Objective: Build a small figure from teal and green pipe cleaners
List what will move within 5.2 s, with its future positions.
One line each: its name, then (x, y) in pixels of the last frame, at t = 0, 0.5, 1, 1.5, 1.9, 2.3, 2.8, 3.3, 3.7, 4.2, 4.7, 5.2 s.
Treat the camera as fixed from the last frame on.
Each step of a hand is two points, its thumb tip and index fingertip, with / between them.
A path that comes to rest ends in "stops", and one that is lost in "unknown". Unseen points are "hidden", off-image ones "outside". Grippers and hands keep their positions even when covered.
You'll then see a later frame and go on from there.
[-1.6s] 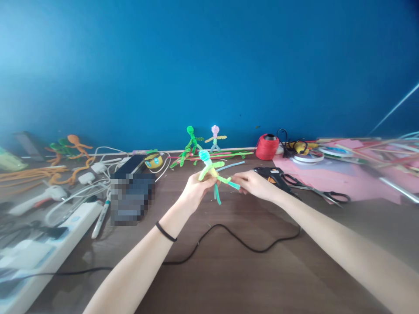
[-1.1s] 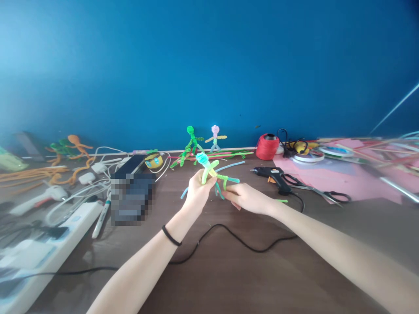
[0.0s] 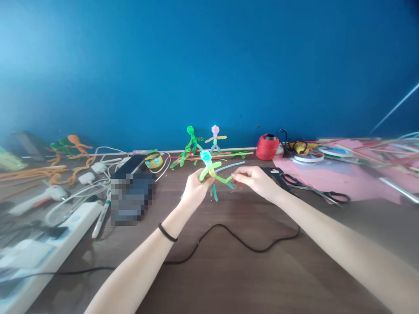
right hand: (232, 176)/(232, 183) (228, 180)/(227, 193) (228, 179)/(229, 191) (228, 181)/(229, 192) (226, 183)/(224, 194) (226, 185)/(226, 193) (228, 181)/(229, 192) (226, 188)/(224, 195) (232, 177)/(232, 188) (221, 198)/(225, 207) (230, 180)/(233, 189) (227, 185)/(226, 196)

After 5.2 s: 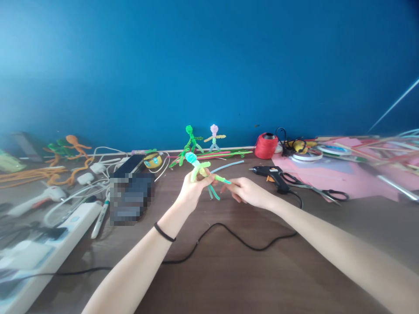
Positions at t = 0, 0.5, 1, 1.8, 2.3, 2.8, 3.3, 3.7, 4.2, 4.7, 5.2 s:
left hand: (217, 177)/(209, 175) (213, 179)/(209, 178) (216, 179)/(209, 177) (211, 179)/(209, 179) (214, 180)/(208, 178) (214, 176)/(206, 173) (210, 179)/(208, 179) (211, 183)/(214, 183) (219, 183)/(213, 181) (218, 179)/(211, 177) (217, 178)/(213, 179)
right hand: (226, 184)/(224, 195) (222, 195)/(228, 203) (230, 176)/(232, 184) (223, 194)/(228, 203) (230, 179)/(229, 185) (226, 182)/(224, 192) (224, 193)/(227, 200) (229, 190)/(230, 198) (231, 186)/(233, 188) (229, 180)/(233, 195) (226, 182)/(220, 193)

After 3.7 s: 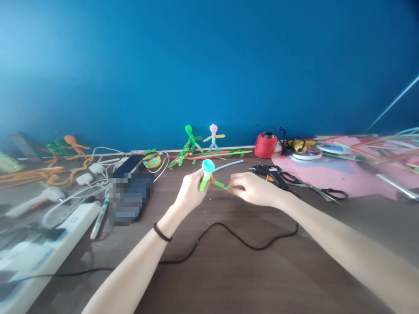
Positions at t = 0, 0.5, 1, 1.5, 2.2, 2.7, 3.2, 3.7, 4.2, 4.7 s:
left hand: (210, 183)/(213, 183) (218, 183)/(212, 181) (217, 179)/(210, 177) (216, 178)/(212, 179) (209, 183)/(211, 183) (218, 180)/(211, 178) (216, 176)/(208, 175) (213, 178)/(212, 180) (213, 187)/(217, 187) (219, 180)/(211, 178)
right hand: (228, 190)/(229, 198) (230, 186)/(232, 188) (228, 180)/(232, 194) (225, 181)/(219, 193) (230, 182)/(227, 185) (230, 179)/(224, 181) (224, 184)/(219, 189) (224, 192)/(225, 199) (227, 186)/(226, 191) (227, 181)/(231, 191)

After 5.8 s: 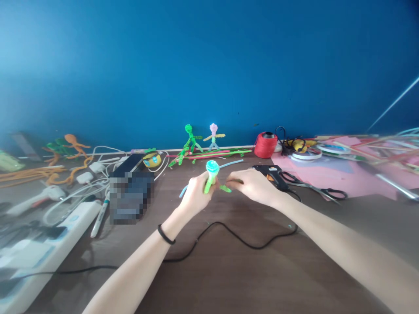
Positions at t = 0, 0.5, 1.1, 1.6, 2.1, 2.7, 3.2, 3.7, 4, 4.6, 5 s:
left hand: (215, 186)/(215, 187) (221, 180)/(213, 177) (215, 183)/(215, 185) (223, 186)/(220, 181) (219, 180)/(219, 175) (220, 176)/(216, 175) (215, 181)/(215, 183) (226, 184)/(222, 184) (222, 177)/(217, 175) (217, 182)/(218, 184) (221, 185)/(219, 184)
right hand: (228, 183)/(228, 188) (224, 183)/(232, 198) (222, 191)/(222, 197) (226, 178)/(232, 186) (226, 177)/(233, 187) (219, 185)/(227, 202) (221, 192)/(223, 199) (226, 178)/(231, 183) (223, 180)/(227, 197) (220, 196)/(222, 206) (227, 177)/(232, 186)

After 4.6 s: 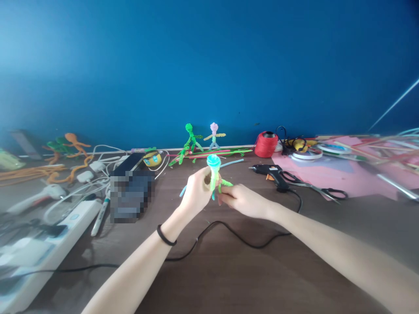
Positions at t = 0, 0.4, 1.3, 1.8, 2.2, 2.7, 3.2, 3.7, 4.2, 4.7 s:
left hand: (217, 182)/(219, 183) (222, 184)/(219, 184) (219, 181)/(220, 173) (224, 180)/(222, 174) (218, 176)/(215, 175) (212, 175)/(210, 176) (217, 177)/(213, 178) (222, 179)/(216, 181) (223, 181)/(218, 181) (224, 182)/(220, 180)
right hand: (220, 195)/(222, 205) (227, 177)/(233, 186) (227, 176)/(229, 181) (223, 181)/(226, 180) (219, 187)/(217, 191) (219, 186)/(216, 188) (222, 185)/(222, 188) (224, 186)/(223, 188) (225, 187)/(222, 189) (226, 189)/(224, 192)

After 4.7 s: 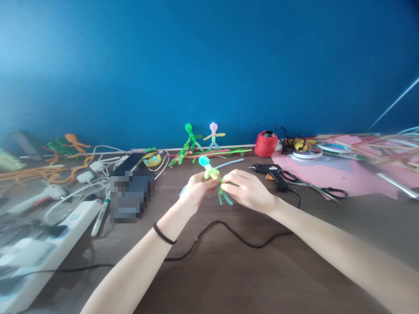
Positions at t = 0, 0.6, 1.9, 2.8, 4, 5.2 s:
right hand: (225, 188)/(223, 191) (226, 187)/(223, 189) (226, 178)/(223, 174) (224, 183)/(222, 184) (224, 182)/(225, 184) (223, 181)/(230, 188)

